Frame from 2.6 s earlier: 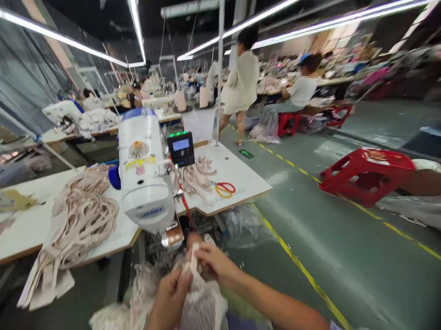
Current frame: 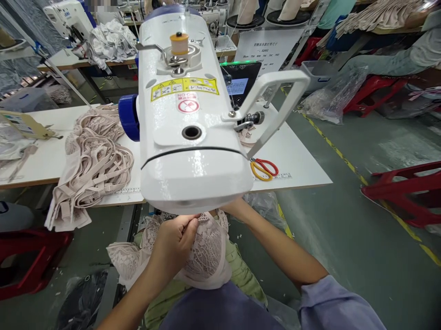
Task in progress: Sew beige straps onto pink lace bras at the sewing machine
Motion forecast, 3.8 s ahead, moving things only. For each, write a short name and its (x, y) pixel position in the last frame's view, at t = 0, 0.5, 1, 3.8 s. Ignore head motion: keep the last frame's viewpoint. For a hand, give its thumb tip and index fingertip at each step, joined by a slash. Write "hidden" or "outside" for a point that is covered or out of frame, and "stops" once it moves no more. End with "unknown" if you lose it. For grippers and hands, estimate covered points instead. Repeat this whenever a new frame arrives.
pink lace bra with beige strap: (207, 252) (208, 251) (207, 247) (216, 232)
left hand: (195, 220)/(202, 211) (197, 219)/(203, 215) (193, 223)/(196, 213) (204, 229)/(204, 208)

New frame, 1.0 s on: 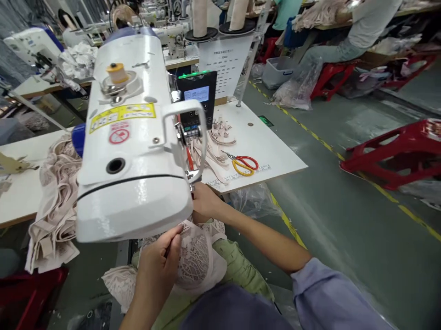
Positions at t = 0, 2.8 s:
pink lace bra with beige strap: (196, 258) (203, 241)
left hand: (179, 236)/(183, 225) (193, 240)/(189, 219)

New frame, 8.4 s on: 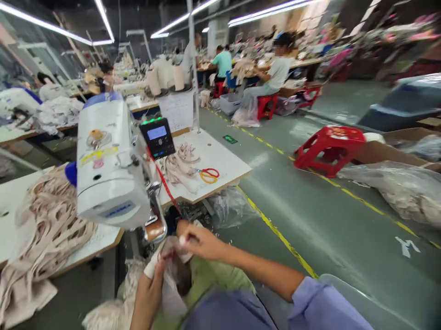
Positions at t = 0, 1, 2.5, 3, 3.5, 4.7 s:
pink lace bra with beige strap: (169, 275) (163, 264) hidden hidden (165, 256) (164, 257)
right hand: (186, 250)/(184, 246) (166, 263)/(167, 264) unknown

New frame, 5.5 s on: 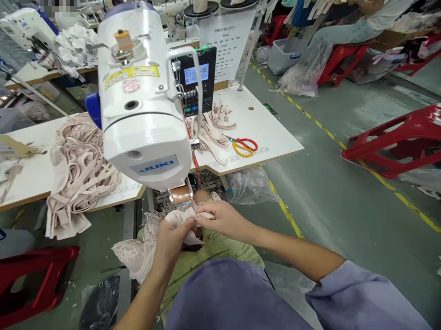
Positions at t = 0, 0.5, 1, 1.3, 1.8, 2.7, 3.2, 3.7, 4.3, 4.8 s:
pink lace bra with beige strap: (183, 223) (169, 218) (173, 205) (171, 205) (171, 206) (175, 211) (178, 209) (179, 206) (178, 206) (193, 216)
left hand: (195, 218)/(192, 225) (151, 242)/(147, 204) (178, 220)/(182, 203) (179, 214)/(183, 193) (183, 216)/(184, 194) (184, 213)/(179, 194) (185, 210)/(178, 194) (184, 211)/(177, 193) (183, 213)/(171, 194) (209, 241)/(199, 214)
right hand: (199, 219)/(199, 224) (189, 205)/(186, 206) (188, 193)/(184, 194) (189, 189)/(185, 189) (193, 194)/(185, 191) unknown

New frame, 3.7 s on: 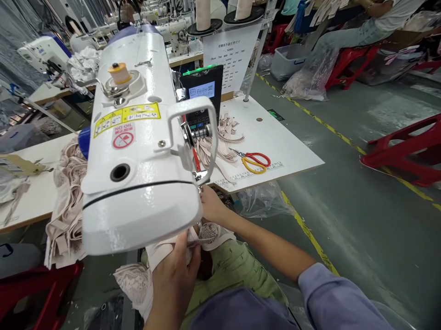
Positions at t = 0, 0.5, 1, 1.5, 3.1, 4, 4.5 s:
pink lace bra with beige strap: (186, 240) (185, 241) (203, 256) (210, 271) (209, 255) (202, 261) (201, 262)
red and yellow scissors: (252, 161) (252, 161) (252, 161) (252, 161) (250, 160) (229, 274) (235, 283)
left hand: (193, 245)/(184, 222) (191, 248)/(177, 224) (223, 285)/(210, 255) (202, 250)/(211, 267) (201, 252)/(199, 249) (197, 256)/(201, 267) (186, 256)/(193, 265)
right hand: (186, 198)/(181, 195) (190, 200)/(189, 188) (217, 237)/(213, 239) (205, 252)/(206, 252) (259, 162)/(260, 160) (237, 284)/(223, 263) (248, 300)/(228, 268)

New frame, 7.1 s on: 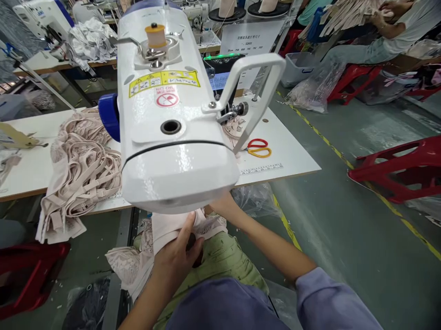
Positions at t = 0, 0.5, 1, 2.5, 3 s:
pink lace bra with beige strap: (181, 227) (178, 227) (178, 227) (186, 225) (225, 249)
left hand: (198, 238)/(192, 212) (195, 237)/(189, 212) (192, 238)/(188, 213) (196, 238)/(178, 210) (231, 286)/(219, 248)

